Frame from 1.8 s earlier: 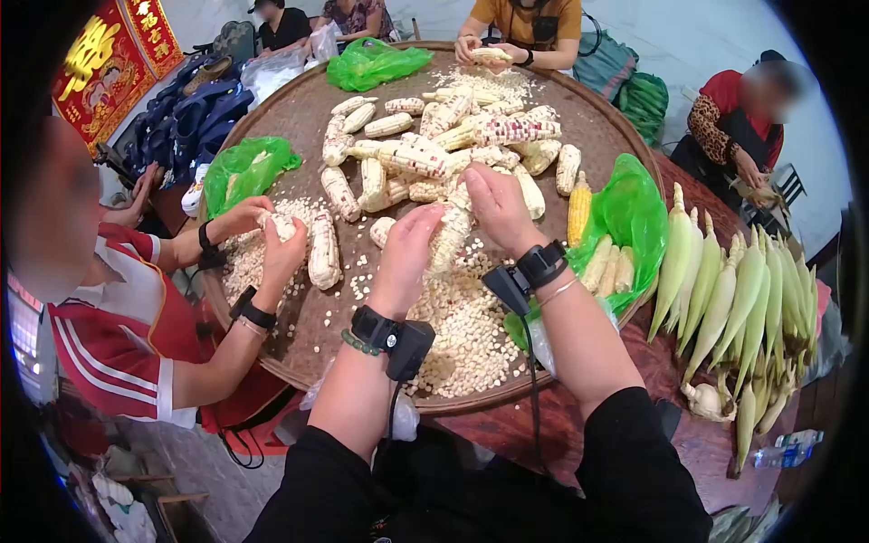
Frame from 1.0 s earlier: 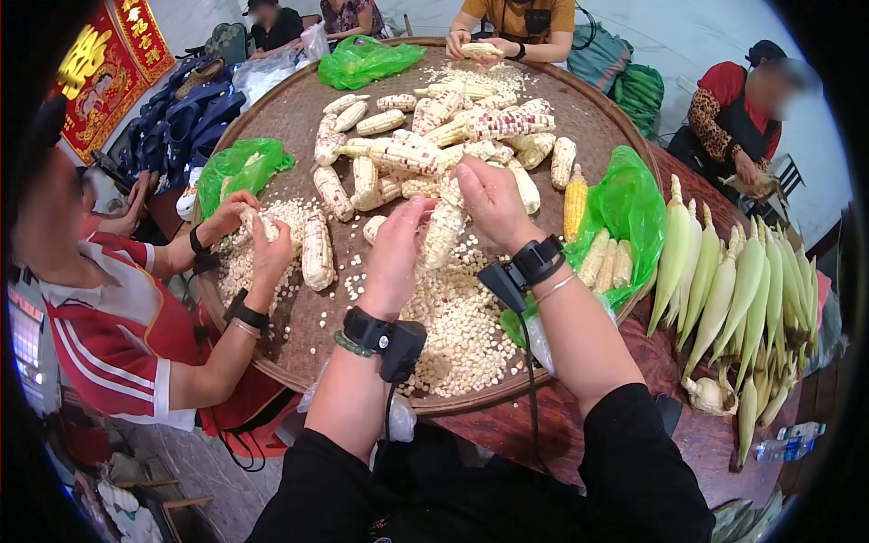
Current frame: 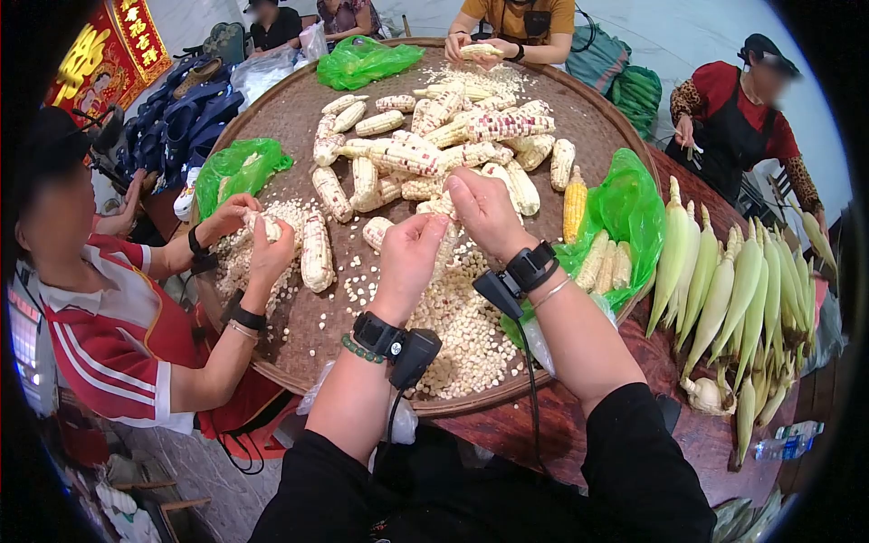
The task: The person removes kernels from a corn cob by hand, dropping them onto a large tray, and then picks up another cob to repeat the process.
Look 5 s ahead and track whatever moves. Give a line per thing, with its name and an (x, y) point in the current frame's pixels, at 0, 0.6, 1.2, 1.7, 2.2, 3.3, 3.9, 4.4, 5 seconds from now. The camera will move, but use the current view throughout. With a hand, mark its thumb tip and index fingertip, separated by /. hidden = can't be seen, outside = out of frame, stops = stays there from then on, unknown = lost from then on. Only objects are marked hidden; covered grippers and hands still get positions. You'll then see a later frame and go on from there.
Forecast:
right hand: (451, 181)/(457, 198) (455, 180)/(453, 193) (453, 186)/(451, 198) (457, 181)/(452, 193) (439, 198)/(454, 204) (448, 184)/(459, 203) (445, 189)/(457, 206) (456, 184)/(453, 200) (437, 195)/(451, 207)

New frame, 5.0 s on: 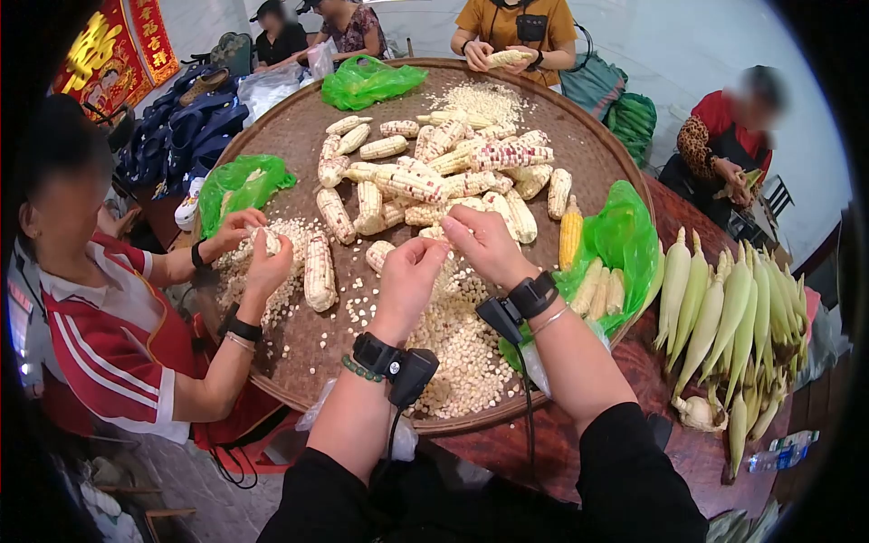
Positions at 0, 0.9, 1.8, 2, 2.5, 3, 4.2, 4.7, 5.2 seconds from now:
left hand: (442, 245)/(447, 250) (441, 239)/(453, 243) (419, 231)/(431, 235) (443, 237)/(454, 242) (447, 244)/(457, 245) (447, 244)/(456, 245) (437, 250)/(445, 250) (448, 251)/(443, 244) (442, 251)/(435, 256)
right hand: (444, 224)/(455, 234) (461, 209)/(461, 229) (467, 208)/(454, 223) (464, 210)/(457, 227) (458, 215)/(460, 229) (463, 214)/(458, 227) (455, 219)/(452, 232) (462, 218)/(456, 227) (453, 225)/(453, 232)

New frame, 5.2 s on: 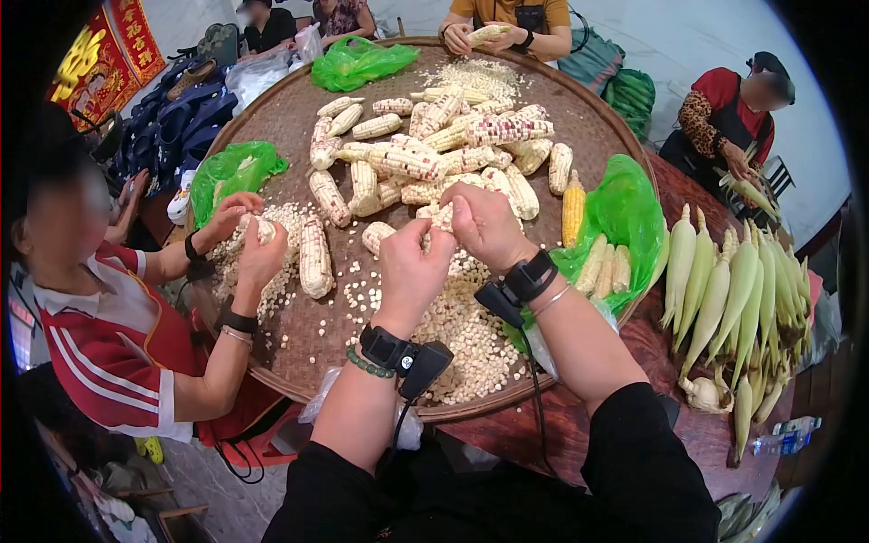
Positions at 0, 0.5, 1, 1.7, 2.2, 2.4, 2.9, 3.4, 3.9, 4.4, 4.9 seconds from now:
partly shelled white corn cob: (447, 233) (444, 239) (448, 238) (447, 251) (442, 262) (443, 266) (445, 264) (447, 262) (452, 252) stops
left hand: (441, 230)/(434, 236) (421, 217)/(437, 229) (435, 217)/(447, 219) (439, 217)/(454, 229) (433, 231)/(446, 233) (435, 232)/(452, 227) (431, 235)/(444, 221) (443, 228)/(450, 225) (452, 229)/(456, 231) (438, 235)/(446, 236) (444, 221)/(462, 228)
right hand: (452, 202)/(452, 209) (460, 197)/(452, 199) (467, 183)/(456, 194) (453, 193)/(463, 209) (444, 213)/(453, 221) (441, 220)/(450, 226) (442, 218)/(449, 224) (447, 210)/(452, 218) (459, 198)/(460, 208) (447, 209)/(451, 219) (464, 194)/(456, 205)

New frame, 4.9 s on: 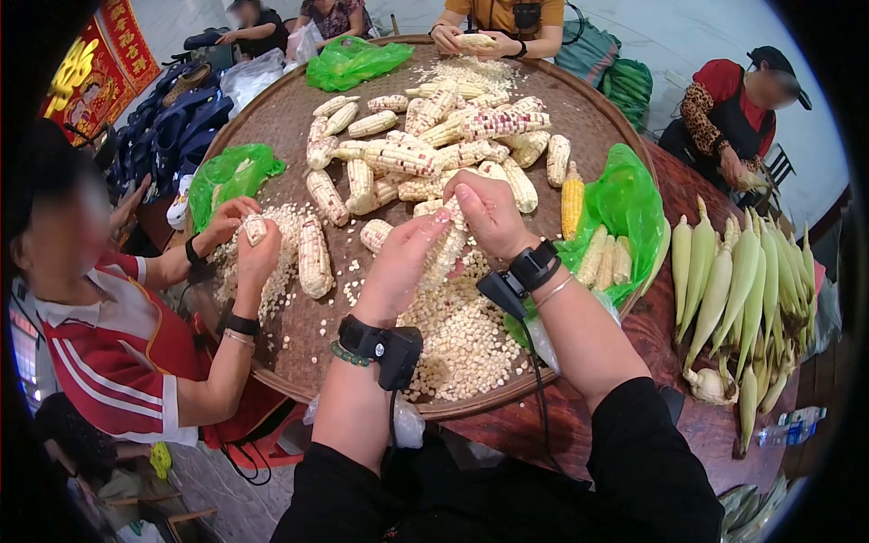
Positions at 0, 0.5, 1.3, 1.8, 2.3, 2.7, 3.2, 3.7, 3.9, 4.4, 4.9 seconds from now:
left hand: (440, 217)/(459, 224) (430, 223)/(447, 233) (439, 220)/(455, 222) (425, 227)/(444, 238) (437, 212)/(455, 217) (428, 220)/(447, 226) (442, 217)/(446, 220) (430, 224)/(441, 227) (439, 219)/(451, 217) (443, 225)/(451, 227) (441, 223)/(450, 238)

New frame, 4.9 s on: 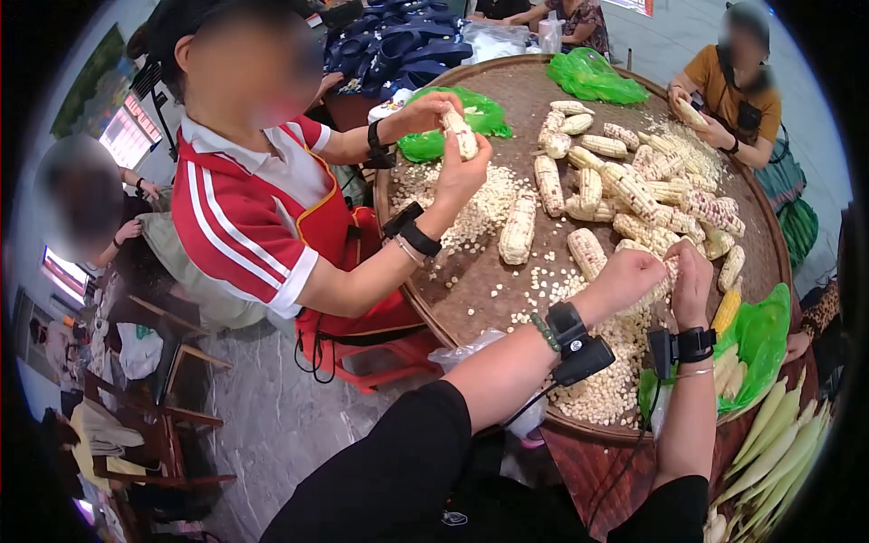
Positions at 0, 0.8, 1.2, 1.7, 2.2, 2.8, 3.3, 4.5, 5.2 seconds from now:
partly shelled white corn cob: (661, 278) (649, 290) (652, 294) (656, 286) (662, 285) (657, 267) stops
left hand: (660, 268)/(657, 284) (653, 252)/(658, 256) (667, 280)/(663, 283) (656, 265)/(658, 264) (669, 273)/(667, 275) (669, 255)/(667, 262) stops

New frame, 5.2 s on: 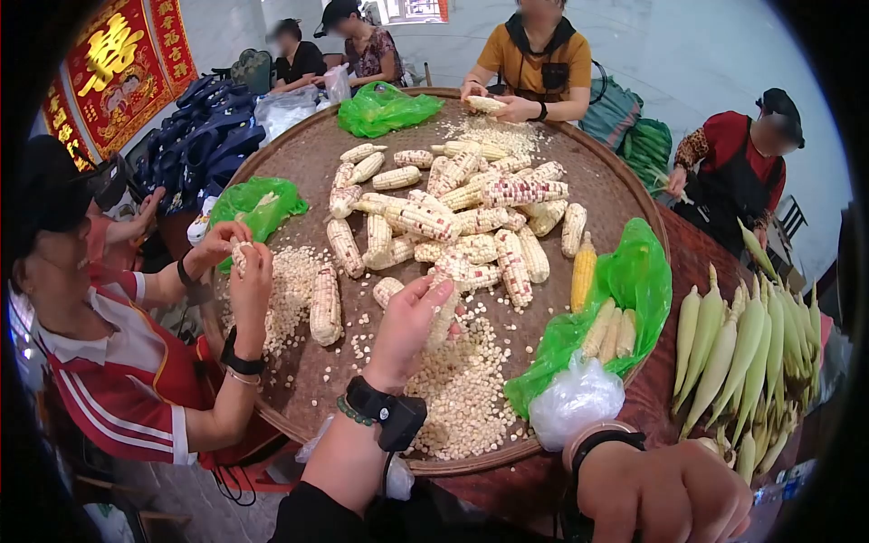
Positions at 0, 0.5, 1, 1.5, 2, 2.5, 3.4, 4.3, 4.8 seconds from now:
partly shelled white corn cob: (444, 301) (446, 310) (452, 318) (451, 316) (451, 316) (452, 309) (451, 310) (447, 314) (441, 316)
left hand: (446, 284)/(455, 285) (436, 281)/(461, 289) (445, 280)/(470, 291) (453, 286)/(464, 302) (434, 281)/(465, 297) (456, 289)/(462, 294) (433, 271)/(463, 285) (418, 271)/(454, 292) (411, 266)/(450, 285)
right hand: outside (490, 220)/(473, 215) (459, 246)/(446, 271) (463, 244)/(448, 273) (467, 243)/(450, 273) (468, 241)/(452, 267) (470, 238)/(447, 263) (467, 243)/(455, 267) unknown

